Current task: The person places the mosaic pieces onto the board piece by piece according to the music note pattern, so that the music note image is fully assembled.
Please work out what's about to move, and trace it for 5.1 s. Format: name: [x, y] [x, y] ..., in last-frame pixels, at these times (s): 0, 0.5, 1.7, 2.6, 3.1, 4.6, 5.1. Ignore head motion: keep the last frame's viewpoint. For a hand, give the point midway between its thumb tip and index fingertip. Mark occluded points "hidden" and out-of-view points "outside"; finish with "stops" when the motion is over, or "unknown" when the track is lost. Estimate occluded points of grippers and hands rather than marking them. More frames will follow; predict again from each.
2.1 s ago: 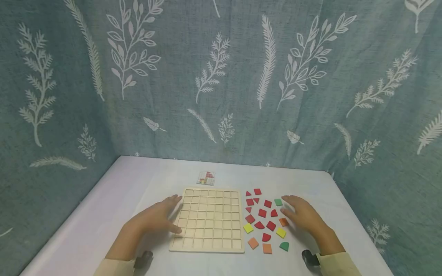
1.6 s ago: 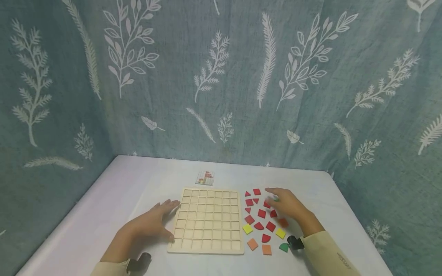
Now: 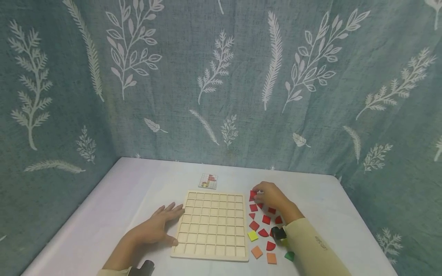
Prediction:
red square tile: [253, 194] [229, 194] [215, 197] stops
red triangle tile: [260, 205] hidden hidden hidden hidden [261, 205] [245, 200]
right hand: [247, 193] [222, 194] [210, 197] [208, 197] [211, 195] [254, 206] [238, 201]

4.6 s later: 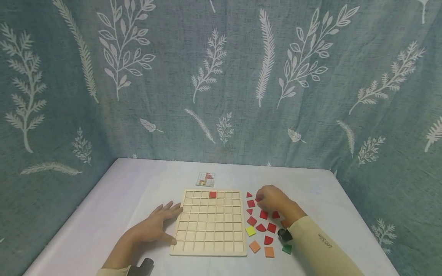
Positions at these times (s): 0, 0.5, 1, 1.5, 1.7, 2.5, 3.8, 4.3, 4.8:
red triangle tile: [258, 201] [242, 197] [228, 194] [225, 192] [225, 193] [220, 195] stops
right hand: [251, 202] [236, 198] [222, 197] [218, 195] [217, 195] [216, 195] [215, 194] [234, 194] [246, 199]

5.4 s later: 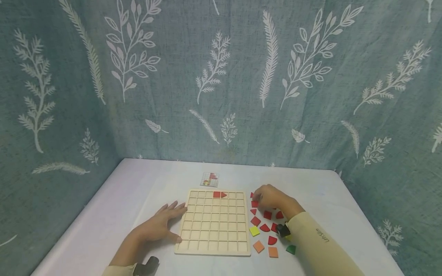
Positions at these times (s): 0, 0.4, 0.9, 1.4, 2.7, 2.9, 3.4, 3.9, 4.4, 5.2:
red square tile: [255, 204] [252, 201] [233, 199] [219, 201] stops
red square tile: [273, 205] [273, 205] [273, 205] [273, 205] [273, 205] [273, 205] [273, 205] [273, 205] [272, 204] [258, 200]
right hand: [250, 203] [247, 201] [228, 199] [215, 199] [211, 203] [210, 203] [224, 197] [251, 198] [264, 204] [251, 201]

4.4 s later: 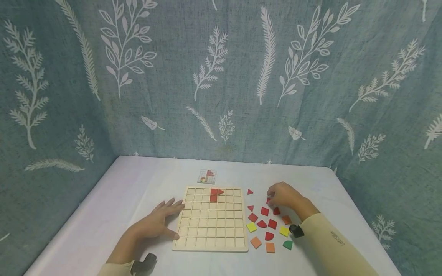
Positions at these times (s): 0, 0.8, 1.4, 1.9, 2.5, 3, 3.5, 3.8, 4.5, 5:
red square tile: [269, 201] [255, 197] [236, 195] [224, 196] [221, 198] stops
right hand: [261, 201] [248, 198] [229, 196] [219, 197] [215, 197] [214, 198] [214, 199] [214, 200] [225, 193] [237, 190]

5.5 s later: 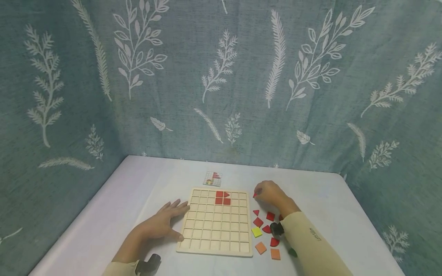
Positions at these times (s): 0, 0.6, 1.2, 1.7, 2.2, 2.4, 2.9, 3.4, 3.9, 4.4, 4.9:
red triangle tile: [256, 194] [252, 195] [241, 196] [237, 199] [234, 201] stops
right hand: [249, 195] [245, 196] [234, 197] [230, 199] [228, 200] [228, 200] [228, 199] [229, 197] [240, 199] [254, 205] [263, 216]

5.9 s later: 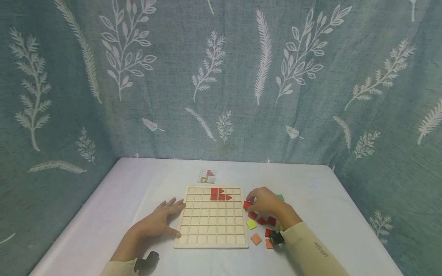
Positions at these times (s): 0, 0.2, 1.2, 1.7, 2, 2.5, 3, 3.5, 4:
red square tile: [247, 205] [239, 202] [214, 204] stops
right hand: [241, 206] [233, 203] [211, 205] [209, 205] [209, 206] [210, 205] [227, 203] [242, 209] [246, 215]

